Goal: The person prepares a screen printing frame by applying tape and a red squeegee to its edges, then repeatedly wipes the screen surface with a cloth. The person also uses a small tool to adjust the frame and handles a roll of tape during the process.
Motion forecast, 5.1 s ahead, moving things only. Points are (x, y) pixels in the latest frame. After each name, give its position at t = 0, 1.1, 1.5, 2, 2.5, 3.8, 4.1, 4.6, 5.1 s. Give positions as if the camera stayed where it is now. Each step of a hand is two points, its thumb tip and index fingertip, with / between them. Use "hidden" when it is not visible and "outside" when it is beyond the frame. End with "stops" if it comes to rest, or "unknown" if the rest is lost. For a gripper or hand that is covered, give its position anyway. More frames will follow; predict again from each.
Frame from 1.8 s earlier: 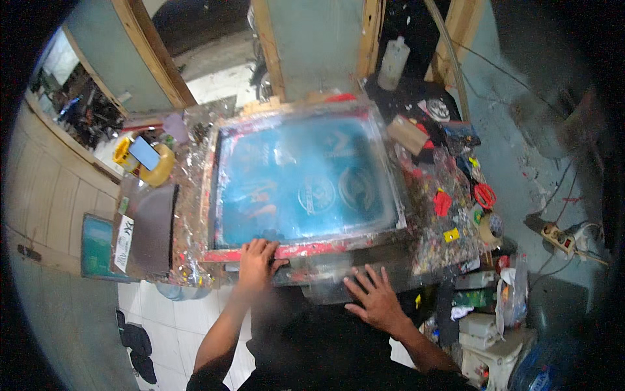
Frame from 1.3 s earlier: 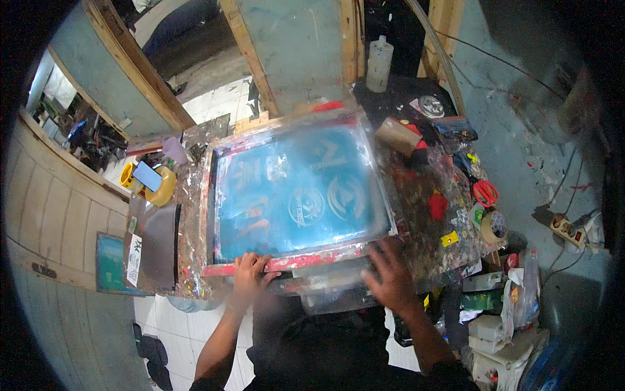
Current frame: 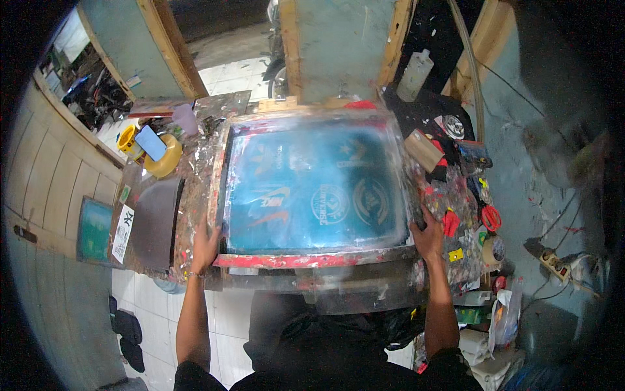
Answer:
small wooden squeegee: (424, 150) (416, 146) (424, 125) (430, 138) (435, 142) hidden (417, 122) stops
left hand: (219, 229)/(204, 215) (209, 237)/(197, 221) (211, 240)/(197, 224) (217, 238)/(201, 224) (212, 245)/(195, 231) (217, 201)/(202, 172) (274, 136)/(268, 113) (264, 134)/(255, 119) (257, 136)/(251, 122)
right hand: (413, 225)/(423, 205) (416, 166)/(429, 135) (427, 141)/(433, 114) (432, 129)/(437, 122) (440, 126)/(442, 127) (391, 114)/(393, 102) (360, 110)/(359, 107) (365, 113)/(360, 106) (370, 108)/(365, 101)

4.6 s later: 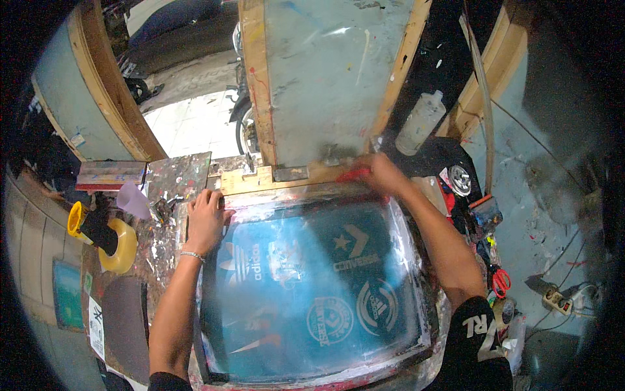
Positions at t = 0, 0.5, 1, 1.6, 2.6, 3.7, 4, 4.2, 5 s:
blue screen printing frame: (303, 289) (301, 288) (307, 291) (304, 286) (305, 291) (303, 291) (298, 291) (297, 290) (337, 281)
red cloth strip: (353, 175) (361, 174) (358, 178) (363, 181) (352, 195) (363, 186) (356, 181) (351, 179) (355, 157)
left hand: (232, 216)/(219, 197) (223, 219)/(214, 203) (233, 219)/(222, 201) (227, 212)/(215, 197) (229, 214)/(221, 188) (286, 200)/(280, 174) (312, 203)/(311, 179) (311, 204)/(309, 178) (309, 203)/(306, 178)
right hand: (360, 177)/(352, 168) (367, 172)/(359, 162) (368, 170)/(358, 163) (360, 167)/(354, 166) (374, 191)/(370, 180) (358, 174)/(358, 167) (353, 175)/(352, 166) (350, 174)/(347, 165) (346, 192)/(344, 181)

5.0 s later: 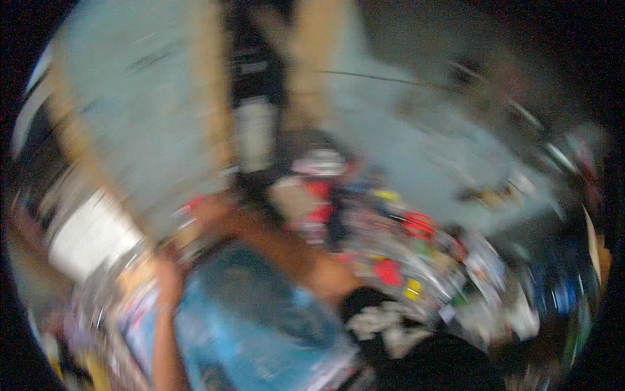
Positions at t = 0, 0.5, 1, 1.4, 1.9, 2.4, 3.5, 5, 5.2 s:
blue screen printing frame: (239, 323) (296, 344) (296, 344) (296, 344) (296, 344) (243, 364) (225, 354) stops
red cloth strip: (193, 205) (183, 215) stops
metal clamp plate: hidden hidden hidden hidden hidden hidden hidden (78, 312) (93, 298)
left hand: (190, 264)/(175, 244) (166, 254)/(153, 237) (131, 252)/(119, 230) (115, 252)/(103, 230) (111, 273)/(98, 252) (153, 385)/(130, 369) outside (74, 310)/(71, 315) (90, 294)/(94, 295)
right hand: (202, 242)/(196, 232) (329, 340)/(324, 327) outside outside outside outside (168, 265)/(158, 254) (226, 342)/(207, 327) (121, 286)/(126, 281)

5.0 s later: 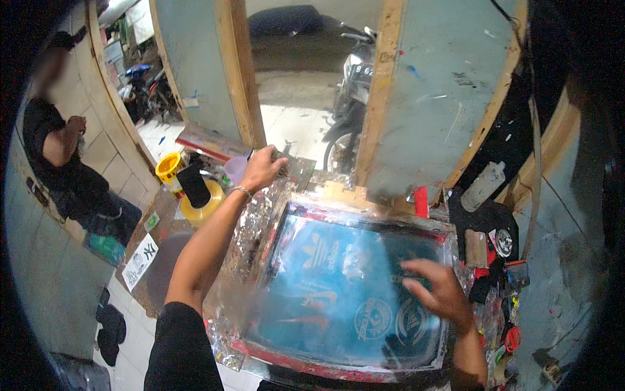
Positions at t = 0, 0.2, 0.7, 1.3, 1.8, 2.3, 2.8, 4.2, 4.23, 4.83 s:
metal clamp plate: (284, 164) (327, 174) (387, 206) (379, 217) (380, 221) (383, 222) (378, 215) hidden hidden hidden
metal clamp screw: hidden hidden (395, 189) (386, 195) (384, 197) (390, 196) (385, 195) (377, 194) stops
left hand: (284, 160)/(273, 159) (331, 169)/(327, 172) (392, 210)/(386, 205) (373, 224)/(375, 215) (380, 223)/(375, 210) (384, 218)/(380, 212) (380, 210)/(376, 208) (382, 217)/(374, 217) stops
right hand: (407, 287)/(406, 269) (384, 194)/(380, 194) (383, 195)/(394, 194) (377, 197)/(387, 196) (373, 200)/(385, 199) (381, 201)/(386, 193) (379, 197)/(385, 196) (364, 189)/(369, 189) (365, 190)/(369, 189) (367, 193)/(377, 192)

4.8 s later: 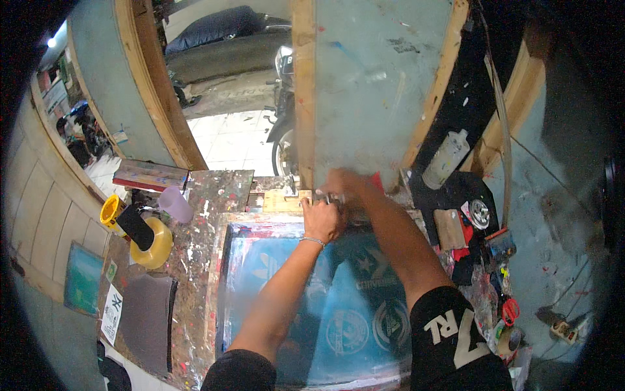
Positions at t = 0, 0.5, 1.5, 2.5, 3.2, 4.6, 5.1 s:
metal clamp screw: (332, 186) (339, 188) (346, 185) (339, 188) (348, 195) (338, 191) (339, 191)
left hand: (344, 211)/(334, 215) (341, 212)/(337, 212) (355, 204)/(352, 207) (359, 216)/(344, 215) (346, 215)/(341, 214) (340, 217)/(335, 218) (338, 245)/(325, 216)
right hand: (324, 190)/(335, 187) (328, 191)/(337, 185) (339, 188)/(355, 186) (332, 189)/(347, 188) (337, 193)/(344, 191) (323, 193)/(338, 188) (334, 194)/(344, 189)

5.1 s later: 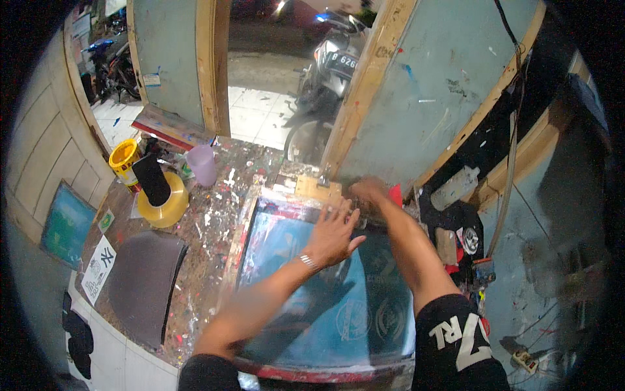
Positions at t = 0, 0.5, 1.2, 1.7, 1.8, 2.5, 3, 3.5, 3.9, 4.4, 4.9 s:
blue screen printing frame: (325, 290) (325, 290) (325, 290) (325, 290) (325, 290) (325, 290) (325, 290) (336, 296) stops
metal clamp screw: (358, 191) (366, 189) (379, 189) (368, 182) (369, 181) (391, 186) (378, 192) (361, 199) (361, 199) hidden hidden
left hand: (361, 238)/(355, 210) (201, 361)/(182, 341) (210, 353)/(185, 335) (210, 353)/(184, 335) (212, 354)/(186, 336) (217, 355)/(194, 338) (207, 350)/(182, 333) (277, 372)/(272, 357) (274, 370)/(273, 359) (272, 371)/(271, 359) (266, 369)/(266, 356)
right hand: (353, 192)/(360, 190) (363, 192)/(368, 190) (379, 190)/(384, 187) (377, 188)/(383, 185) (377, 186)/(384, 182) (394, 189)/(402, 186) (405, 221)/(412, 237) (427, 368)/(424, 373) (420, 367)/(415, 370) (414, 373)/(411, 376) (427, 373)/(428, 373)

